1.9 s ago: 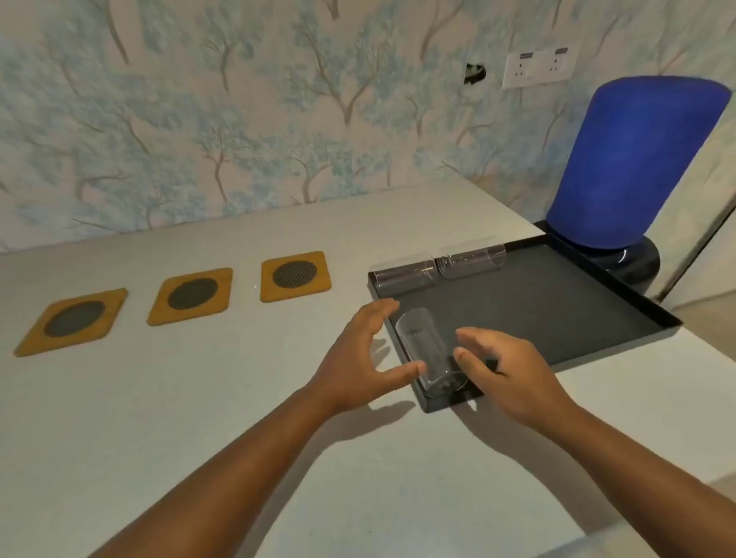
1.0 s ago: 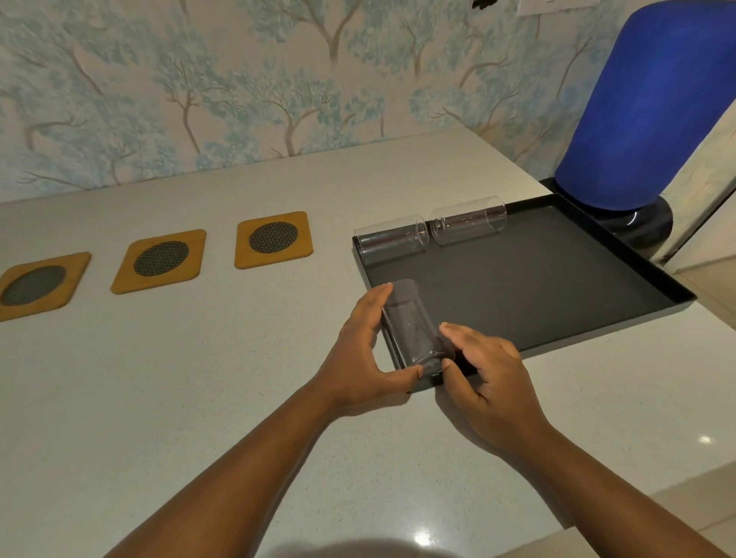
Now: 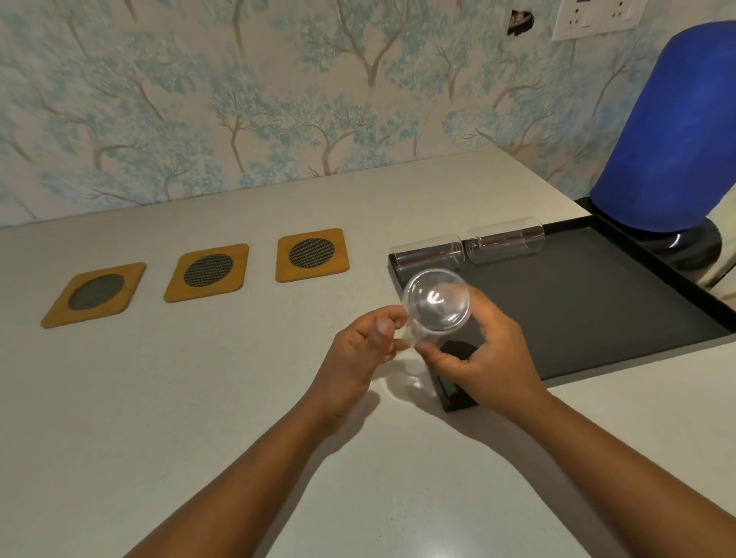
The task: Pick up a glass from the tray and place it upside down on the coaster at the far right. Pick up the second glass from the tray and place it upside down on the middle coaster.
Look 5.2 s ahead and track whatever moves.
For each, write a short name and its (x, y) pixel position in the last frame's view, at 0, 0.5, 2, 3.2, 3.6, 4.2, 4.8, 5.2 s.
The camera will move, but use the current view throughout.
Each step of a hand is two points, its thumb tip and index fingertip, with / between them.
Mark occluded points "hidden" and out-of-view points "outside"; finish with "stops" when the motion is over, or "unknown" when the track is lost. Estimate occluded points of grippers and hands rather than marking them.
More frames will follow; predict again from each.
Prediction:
clear drinking glass: (435, 308) (343, 245) (307, 227) stops
clear drinking glass: (428, 257) (428, 257) (428, 257) (428, 257) (428, 257) (428, 257) (434, 257) (438, 241)
left hand: (392, 320)/(408, 311) (297, 311)/(284, 288) (284, 280)/(283, 267) (284, 282)/(283, 269) (283, 283)/(281, 270) (377, 292)/(370, 262) (420, 278)/(415, 237) (433, 268)/(419, 223)
right hand: (417, 344)/(432, 289) (330, 267)/(352, 235) (297, 255)/(319, 222) (297, 256)/(317, 228) (292, 252)/(329, 207) (430, 268)/(433, 241) (455, 309)/(455, 294) (449, 276)/(464, 261)

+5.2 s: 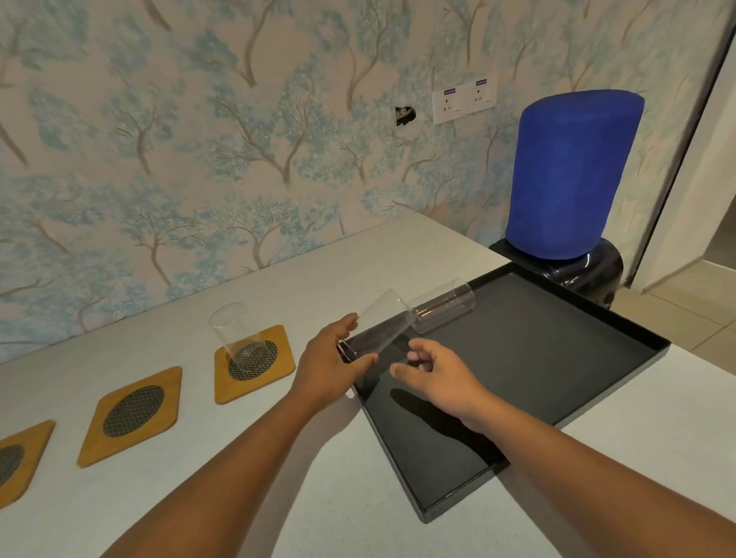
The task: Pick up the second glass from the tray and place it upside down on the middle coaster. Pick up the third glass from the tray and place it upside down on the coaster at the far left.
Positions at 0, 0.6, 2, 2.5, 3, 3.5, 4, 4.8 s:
clear drinking glass: (376, 327) (303, 355) (114, 386) stops
left hand: (377, 356)/(354, 312) (265, 415)/(243, 386) (66, 479)/(72, 455) (65, 477)/(69, 454) (66, 478)/(70, 453) (68, 480)/(62, 453) (177, 460)/(184, 454) (354, 380)/(347, 353)
right hand: (393, 364)/(405, 340) (284, 378)/(305, 347) (100, 416)/(134, 367) (103, 422)/(134, 371) (107, 421)/(137, 371) (108, 426)/(143, 360) (241, 378)/(239, 353) (451, 307)/(418, 281)

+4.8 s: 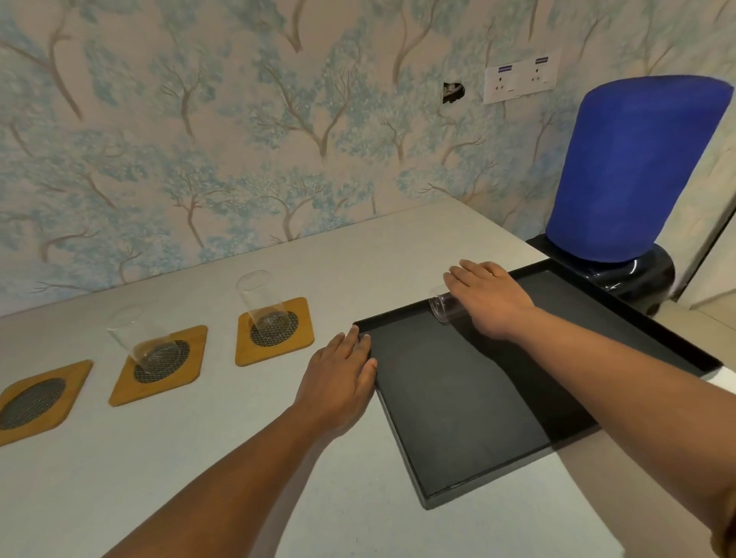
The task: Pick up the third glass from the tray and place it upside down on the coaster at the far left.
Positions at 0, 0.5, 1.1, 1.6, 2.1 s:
clear drinking glass: (462, 303) (450, 302) (169, 372) outside outside
left hand: (370, 359)/(367, 332) (371, 359)/(363, 331) (135, 433)/(139, 407) outside outside
right hand: (479, 298)/(447, 268) (470, 308)/(439, 281) (228, 387)/(209, 338) (9, 431)/(30, 371) outside/(17, 356)

